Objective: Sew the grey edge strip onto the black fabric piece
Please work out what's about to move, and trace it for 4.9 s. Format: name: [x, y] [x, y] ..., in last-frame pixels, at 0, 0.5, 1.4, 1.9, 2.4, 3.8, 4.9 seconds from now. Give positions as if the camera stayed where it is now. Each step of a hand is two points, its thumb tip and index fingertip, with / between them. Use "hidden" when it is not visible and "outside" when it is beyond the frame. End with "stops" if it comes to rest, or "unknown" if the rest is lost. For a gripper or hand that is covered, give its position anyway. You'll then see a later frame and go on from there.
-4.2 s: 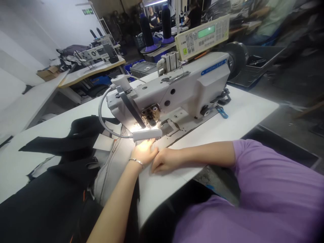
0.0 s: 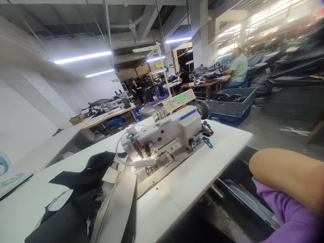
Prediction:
blue thread snips: [208, 142] [208, 142] [203, 147] hidden hidden [184, 153] [184, 153]

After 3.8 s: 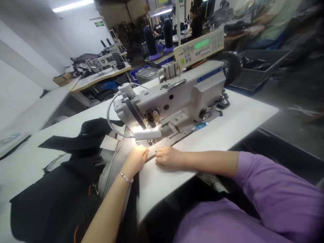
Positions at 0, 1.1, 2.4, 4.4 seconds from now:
left hand: [147, 152]/[148, 156] [146, 152]/[148, 154] [132, 143]/[136, 146] [148, 153]/[150, 156]
right hand: [156, 166]/[162, 165] [156, 161]/[161, 163] [186, 140]/[182, 138] [157, 168]/[162, 167]

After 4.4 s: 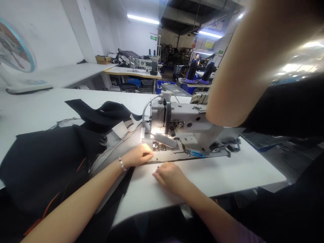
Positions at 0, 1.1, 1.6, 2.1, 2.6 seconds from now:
right hand: [153, 174]/[157, 175] [159, 170]/[156, 171] [193, 154]/[189, 151] [162, 165]/[157, 158] [161, 166]/[156, 159]

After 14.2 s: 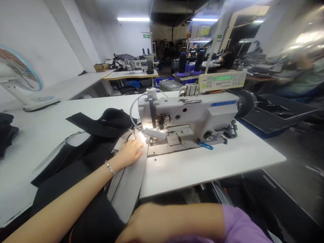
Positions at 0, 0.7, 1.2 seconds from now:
black fabric piece with grey panel: [99, 172] [119, 124] hidden
right hand: [133, 233]/[122, 234] [158, 154]/[158, 152] unknown

